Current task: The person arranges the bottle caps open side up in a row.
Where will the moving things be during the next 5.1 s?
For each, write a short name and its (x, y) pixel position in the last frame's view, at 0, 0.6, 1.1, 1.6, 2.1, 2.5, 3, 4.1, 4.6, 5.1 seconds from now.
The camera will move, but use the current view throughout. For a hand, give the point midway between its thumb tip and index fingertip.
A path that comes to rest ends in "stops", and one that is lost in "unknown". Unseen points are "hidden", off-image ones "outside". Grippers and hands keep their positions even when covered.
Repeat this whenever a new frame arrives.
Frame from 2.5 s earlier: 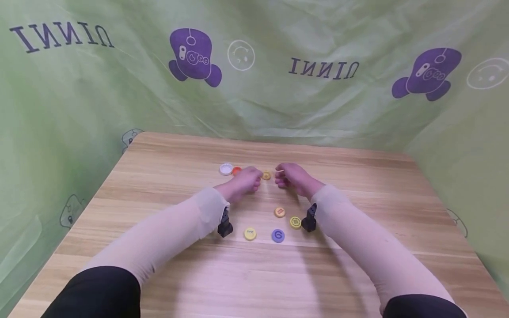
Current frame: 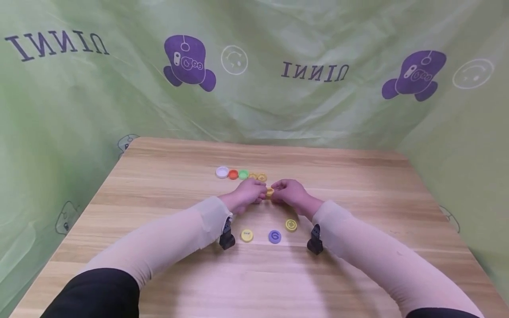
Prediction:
orange bottle cap: (270, 193) (267, 181) (269, 177) (270, 173) (272, 174) (274, 176) (275, 178) (270, 178) stops
left hand: (266, 188) (263, 179) (266, 174) (265, 170) (268, 167) (273, 170) (274, 173) (260, 182) (255, 185) (252, 194)
right hand: (272, 194) (269, 183) (273, 176) (276, 169) (278, 169) (279, 173) (279, 175) (276, 174) (278, 176) (267, 194)

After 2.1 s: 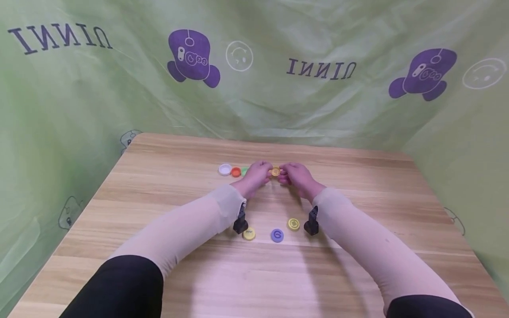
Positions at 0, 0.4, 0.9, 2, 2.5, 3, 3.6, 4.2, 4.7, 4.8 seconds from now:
yellow bottle cap with lettering: (249, 234) (249, 234) (249, 234) (249, 234) (249, 234) (249, 234) (249, 234) (247, 233) (248, 224) (248, 221)
left hand: (272, 166) (277, 168) (277, 171) (263, 180) (258, 184) (255, 193) (246, 215) (242, 228) (242, 221) (242, 219)
right hand: (281, 168) (283, 172) (282, 174) (280, 173) (282, 175) (270, 192) (257, 226) (252, 234) (252, 226) (252, 225)

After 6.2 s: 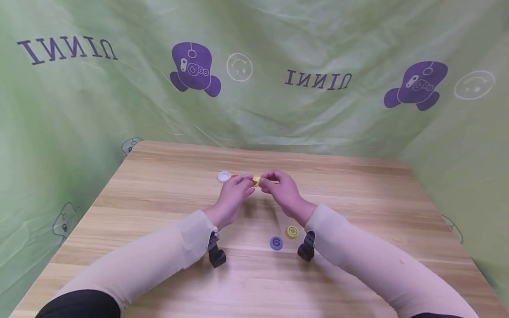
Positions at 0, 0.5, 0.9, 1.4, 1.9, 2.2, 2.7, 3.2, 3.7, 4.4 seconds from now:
yellow bottle cap with lettering: (256, 180) (264, 174) (267, 174) (273, 176) (279, 178) (284, 179) (287, 183) (287, 183) (283, 182) (283, 182)
left hand: (253, 179) (259, 174) (262, 171) (269, 171) (277, 170) (284, 172) (288, 174) (281, 175) (270, 178) (273, 187)
right hand: (262, 179) (269, 170) (275, 168) (281, 169) (287, 169) (290, 172) (294, 176) (293, 177) (288, 177) (288, 181)

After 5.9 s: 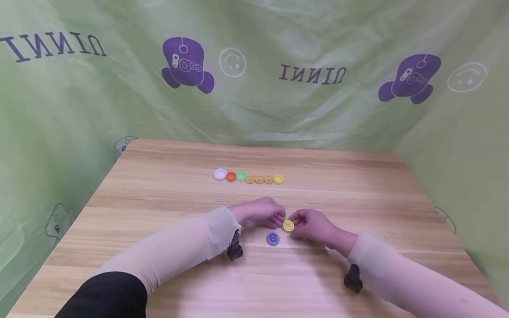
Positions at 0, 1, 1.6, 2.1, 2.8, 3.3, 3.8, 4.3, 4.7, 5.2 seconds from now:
yellow bottle cap with round logo: (288, 225) (284, 186) (286, 179) (289, 175) (291, 180) (293, 181) (290, 180) stops
left hand: (285, 219) (281, 184) (281, 174) (285, 165) (294, 170) (295, 170) (269, 165) (271, 175) (271, 196) (267, 226)
right hand: (290, 232) (288, 190) (296, 172) (301, 165) (300, 169) (301, 172) (297, 172) (297, 173) (287, 196) (284, 223)

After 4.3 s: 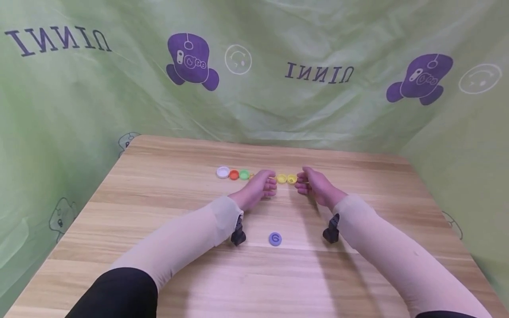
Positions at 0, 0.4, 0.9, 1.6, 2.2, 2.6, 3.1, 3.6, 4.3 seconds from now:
blue bottle cap: (275, 238) (275, 238) (275, 238) (273, 234) (273, 206) (275, 197) (276, 184) (280, 181) (286, 176)
left hand: (275, 175) (274, 196) (270, 227) (268, 227) (270, 207) (272, 197) (273, 183) (275, 176) (282, 170)
right hand: (301, 173) (291, 196) (287, 224) (278, 235) (277, 212) (280, 198) (282, 185) (286, 180) (297, 170)

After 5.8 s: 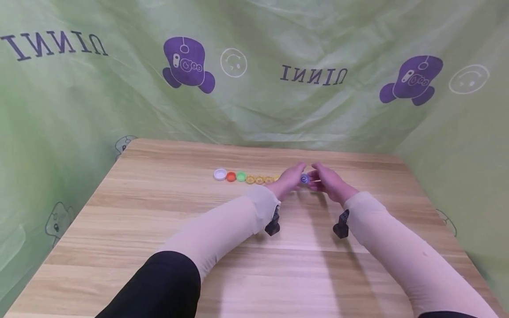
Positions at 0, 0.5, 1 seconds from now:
left hand: (306, 166) (314, 173) (301, 167)

